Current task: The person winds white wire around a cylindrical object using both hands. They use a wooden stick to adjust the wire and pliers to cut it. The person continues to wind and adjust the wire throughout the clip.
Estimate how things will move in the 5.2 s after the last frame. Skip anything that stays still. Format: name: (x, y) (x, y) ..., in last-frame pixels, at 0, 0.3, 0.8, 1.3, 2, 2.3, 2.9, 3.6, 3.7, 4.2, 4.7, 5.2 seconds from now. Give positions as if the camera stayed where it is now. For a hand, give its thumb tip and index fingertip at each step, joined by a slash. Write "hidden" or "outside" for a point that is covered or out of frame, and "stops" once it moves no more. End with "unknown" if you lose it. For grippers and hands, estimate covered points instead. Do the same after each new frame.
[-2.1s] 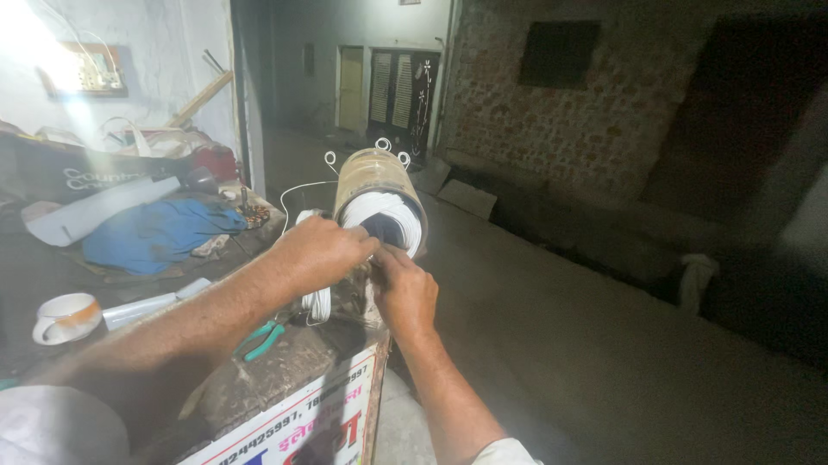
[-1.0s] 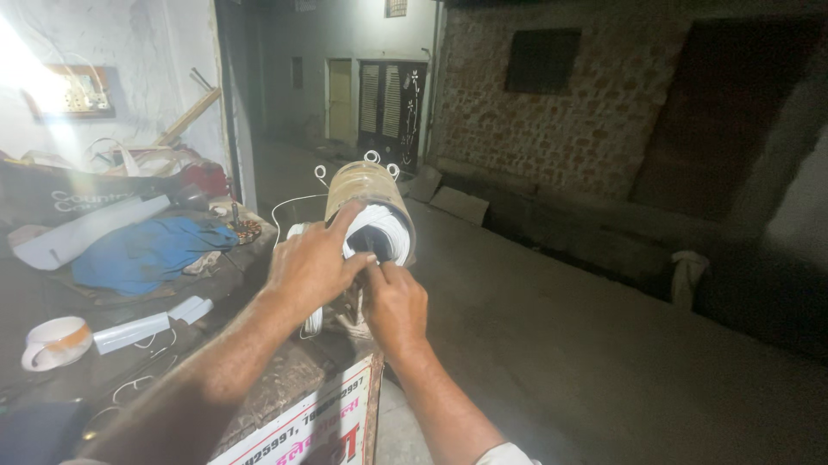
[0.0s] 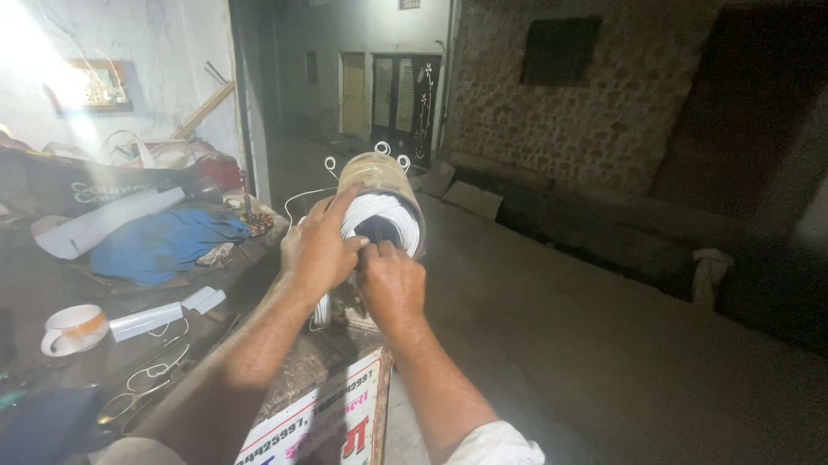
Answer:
beige cylindrical motor stator: (379, 207) (374, 208) (378, 213) (369, 207) (371, 204) (371, 202) (363, 205) (373, 201) (374, 203) (380, 203) (360, 203) (368, 197)
coil of white wire: (318, 307) (318, 307) (318, 307) (318, 307) (318, 307) (318, 307) (390, 289) (416, 301) (414, 305) (423, 253) (384, 287) (391, 288)
left hand: (362, 245)/(356, 185) (357, 248)/(350, 190) (350, 240)/(348, 184) (297, 215)/(307, 162) (291, 228)/(262, 204) (334, 246)/(316, 217) (355, 243)/(320, 208) (361, 237)/(336, 199) (362, 240)/(338, 199) (357, 224)/(357, 183) (364, 266)/(372, 238) (367, 267)/(373, 250)
right hand: (367, 262)/(370, 255) (363, 278)/(367, 260) (383, 308)/(390, 300) (443, 253)/(469, 223) (425, 271)/(438, 254) (354, 305)/(362, 259) (396, 258)/(396, 244) (400, 257)/(391, 235) (393, 255)/(389, 238) (384, 268)/(382, 240) (399, 259)/(396, 242) (401, 254)/(393, 243)

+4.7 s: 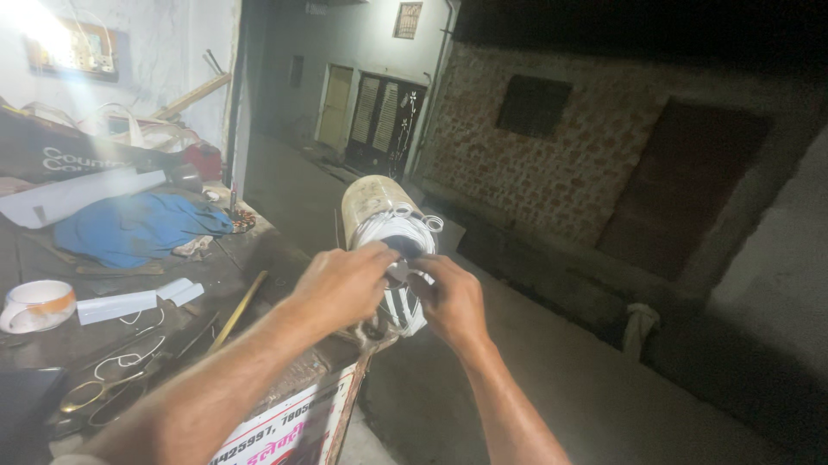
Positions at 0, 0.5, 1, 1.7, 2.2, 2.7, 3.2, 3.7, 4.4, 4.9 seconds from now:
left hand: (380, 282)/(391, 257) (378, 282)/(384, 267) (383, 294)/(381, 281) (372, 297)/(375, 291) (370, 304)/(376, 285) (375, 309)/(388, 294) (385, 303)/(393, 293) (389, 300)/(395, 296) (378, 304)/(390, 300) (384, 305)/(392, 300)
right hand: (412, 279)/(413, 263) (411, 275)/(404, 264) (404, 278)/(396, 268) (408, 275)/(405, 273) (404, 302)/(399, 272) (401, 320)/(413, 309) (399, 311)/(410, 295) (419, 293)/(415, 295) (401, 278)/(406, 278) (403, 282)/(404, 287)

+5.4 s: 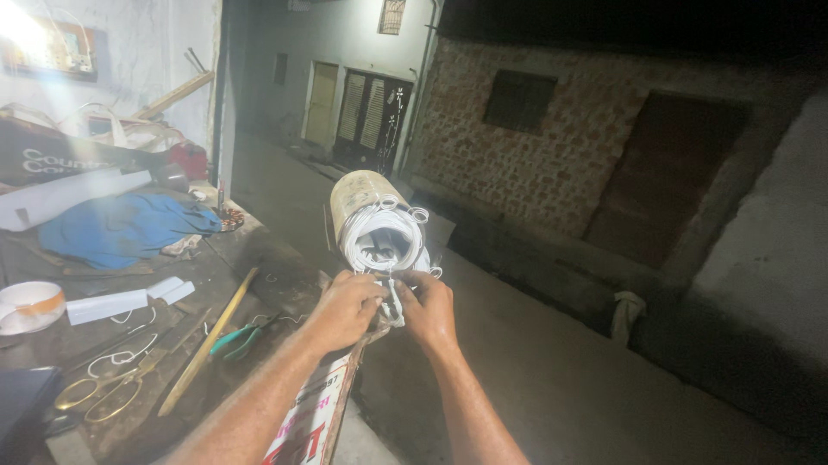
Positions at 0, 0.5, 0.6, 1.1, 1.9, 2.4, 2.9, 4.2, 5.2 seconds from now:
left hand: (372, 301)/(384, 297) (361, 310)/(376, 295) (364, 310)/(373, 299) (375, 296)/(384, 290) (378, 301)/(384, 289) (370, 312)/(378, 307) (373, 309)/(383, 296) (374, 301)/(375, 286) (361, 316)/(359, 312)
right hand: (399, 285)/(399, 275) (389, 269)/(387, 259) (385, 262)/(380, 249) (412, 287)/(413, 275) (402, 284)/(403, 277) (408, 300)/(402, 280) (399, 281)/(400, 271) (396, 270)/(391, 253) (395, 270)/(391, 261)

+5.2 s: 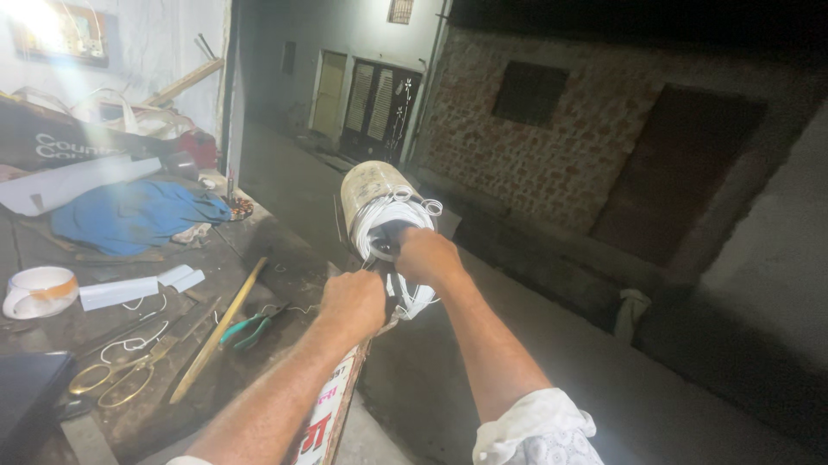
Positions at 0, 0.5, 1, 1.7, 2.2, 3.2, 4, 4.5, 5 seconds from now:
coil of white wire: (411, 293) (403, 298) (412, 280) (427, 272) (427, 276) (429, 280) (430, 282) (432, 270) (437, 259)
left hand: (371, 305)/(369, 301) (378, 304)/(373, 297) (379, 297)/(387, 277) (348, 303)/(369, 304) (360, 308)/(370, 306) (359, 259)/(375, 255) (376, 286)/(388, 283) (370, 281)/(383, 285) (374, 289)/(380, 292)
right hand: (405, 259)/(401, 250) (397, 248)/(396, 253) (419, 281)/(435, 284) (379, 317)/(379, 296) (379, 340)/(386, 329) (398, 341)/(391, 356) (394, 334)/(391, 316) (396, 311)/(392, 299) (398, 283)/(399, 272)

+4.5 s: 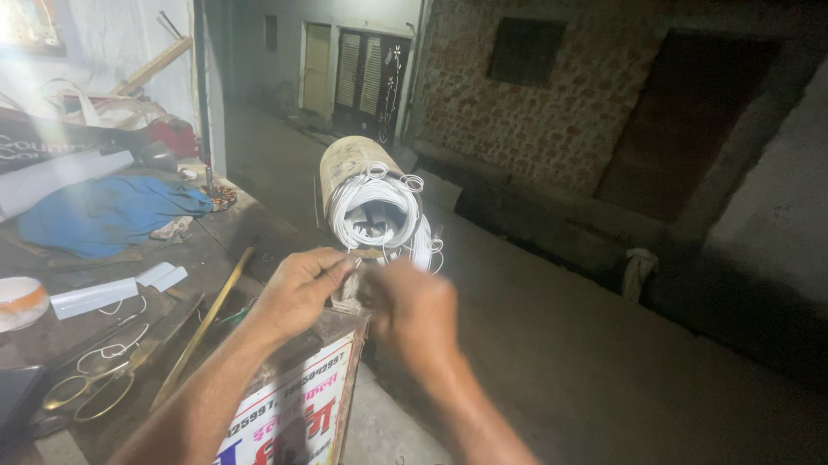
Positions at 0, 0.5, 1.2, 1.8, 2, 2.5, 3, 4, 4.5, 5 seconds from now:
long wooden stick: (207, 324) (207, 324) (207, 324) (207, 324) (207, 324) (207, 324) (207, 324) hidden hidden (221, 301)
coil of white wire: (413, 248) (419, 235) (409, 252) (379, 267) (379, 267) (379, 267) (379, 267) (410, 249) (410, 249) (407, 259)
left hand: (348, 265)/(364, 268) (355, 273)/(363, 275) (346, 261)/(365, 259) (343, 227)/(317, 196) (344, 230)/(312, 196) (361, 224)/(313, 202) (351, 228)/(309, 204) (347, 231)/(323, 177) (323, 256)/(307, 204) (217, 327)/(204, 318)
right hand: (376, 295)/(370, 283) (378, 265)/(377, 253) (352, 283)/(351, 280) (375, 226)/(427, 199) (378, 222)/(422, 194) (392, 214)/(409, 213) (382, 218)/(397, 210) (373, 257)/(359, 268) (391, 269)/(387, 271) (334, 415)/(339, 413)

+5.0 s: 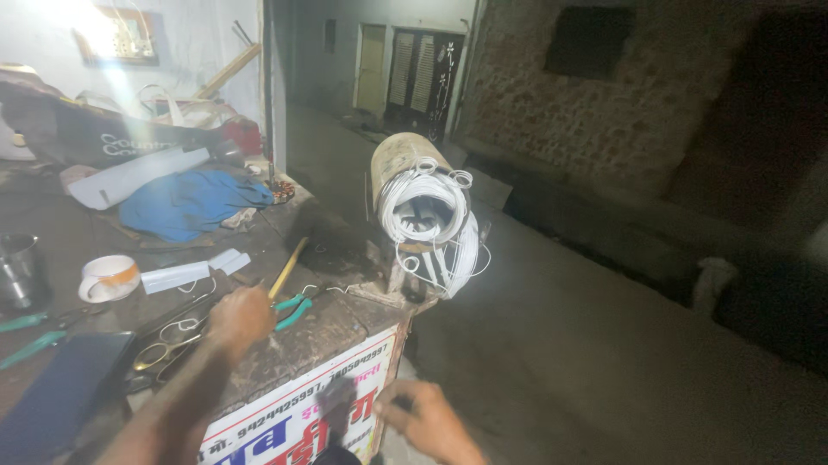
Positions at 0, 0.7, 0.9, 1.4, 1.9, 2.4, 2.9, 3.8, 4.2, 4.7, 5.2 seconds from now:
beige cylindrical motor stator: (417, 189) (417, 189) (417, 189) (427, 184) (428, 184) (431, 183) (425, 187) (394, 180) (386, 184) (381, 181) (383, 200)
long wooden stick: (277, 287) (490, 289) (540, 326) (634, 280) (632, 255) (615, 224) (656, 288) (536, 299) (473, 294) (509, 356) (351, 412)
left hand: (272, 311)/(261, 302) (372, 329)/(381, 310) (400, 328)/(403, 307) (401, 233)/(377, 178) (395, 223)/(378, 165) (393, 221)/(381, 166) (393, 226)/(374, 167) (389, 250)/(358, 182) (390, 226)/(351, 181) (387, 231)/(350, 175) (297, 368)/(311, 352)
right hand: (377, 406)/(382, 405) (448, 324)/(436, 289) (536, 289)/(481, 318) (665, 280)/(586, 271) (636, 237)/(569, 241) (631, 208)/(575, 237) (638, 258)/(565, 281) (519, 242)/(472, 254) (453, 215)/(428, 239) (524, 323)/(485, 305) (391, 445)/(401, 410)

